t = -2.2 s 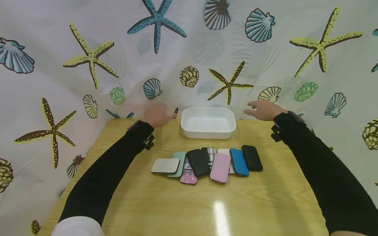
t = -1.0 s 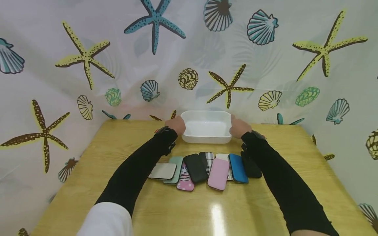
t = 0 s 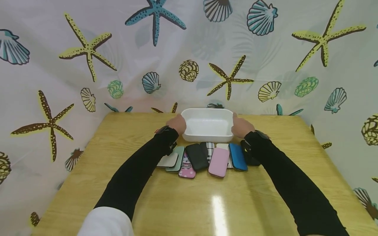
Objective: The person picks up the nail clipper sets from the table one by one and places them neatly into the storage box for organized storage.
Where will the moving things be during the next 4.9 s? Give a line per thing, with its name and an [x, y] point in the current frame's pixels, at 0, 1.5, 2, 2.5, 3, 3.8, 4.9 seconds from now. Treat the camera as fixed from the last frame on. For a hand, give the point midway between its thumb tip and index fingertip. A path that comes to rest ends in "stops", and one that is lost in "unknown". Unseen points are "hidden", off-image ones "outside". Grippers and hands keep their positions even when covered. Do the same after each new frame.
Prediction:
black nail clipper case: [250, 156] [250, 156] [247, 154] [250, 146] [236, 125] [220, 131] [222, 131]
right hand: [233, 120] [236, 124] [240, 152] [242, 144] [229, 125] [216, 132] [227, 136]

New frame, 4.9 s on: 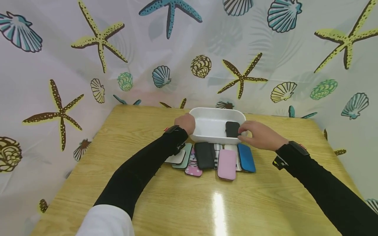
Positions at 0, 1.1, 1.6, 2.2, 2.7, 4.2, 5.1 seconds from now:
blue nail clipper case: [246, 158] [247, 158] [252, 152] [231, 124] [216, 126] [217, 130] [219, 131]
right hand: [237, 136] [240, 156] [243, 151] [225, 124] [212, 125] [212, 132] [217, 129]

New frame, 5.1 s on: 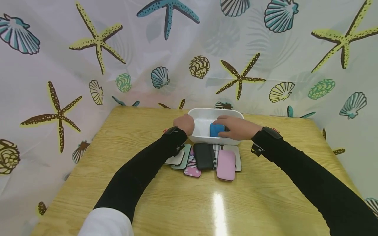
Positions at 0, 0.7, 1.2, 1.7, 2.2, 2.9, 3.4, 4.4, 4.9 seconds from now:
plain pink nail clipper case: [226, 165] [226, 165] [226, 164] [222, 142] [215, 125] [202, 130] stops
right hand: [216, 130] [219, 162] [219, 165] [215, 143] [210, 125] [199, 130] [197, 130] [207, 130] [233, 121]

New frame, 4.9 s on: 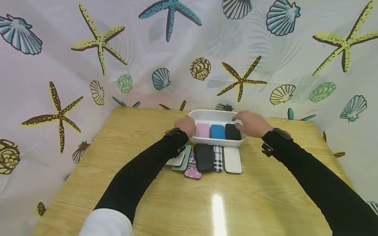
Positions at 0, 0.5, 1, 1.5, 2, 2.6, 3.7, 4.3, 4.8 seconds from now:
cream nail clipper case: [175, 159] [175, 159] [175, 159] [175, 159] [175, 159] [176, 158] [210, 132] [227, 127] [232, 131]
left hand: [192, 124] [191, 124] [191, 124] [192, 126] [186, 138] [179, 161] [211, 131] [228, 127] [232, 131]
right hand: [233, 123] [242, 124] stops

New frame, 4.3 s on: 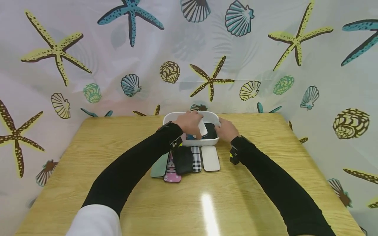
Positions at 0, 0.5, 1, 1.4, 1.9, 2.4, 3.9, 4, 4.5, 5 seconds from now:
cream nail clipper case: [201, 127] [207, 130] [210, 131] [212, 131] [212, 131] [210, 130] stops
mint green nail clipper case: [159, 166] [159, 166] [159, 166] [159, 166] [159, 166] [159, 166] [162, 162] [161, 160] [173, 146] [190, 125]
left hand: [203, 126] [207, 130] [211, 131] [215, 133] [215, 130] [211, 129] [168, 159] [169, 158] [178, 144] [194, 124]

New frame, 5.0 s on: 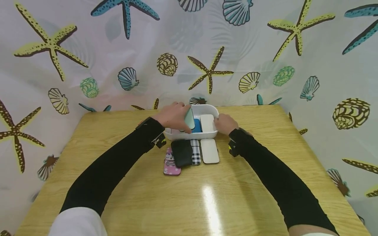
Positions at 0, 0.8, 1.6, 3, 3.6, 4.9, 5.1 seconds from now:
mint green nail clipper case: [188, 119] [198, 124] [198, 125] [194, 125] stops
black nail clipper case: [181, 153] [181, 153] [181, 153] [181, 153] [184, 153] [180, 119] [179, 121]
left hand: [192, 118] [198, 126] [199, 128] [188, 137] [187, 152] [184, 119] [183, 119]

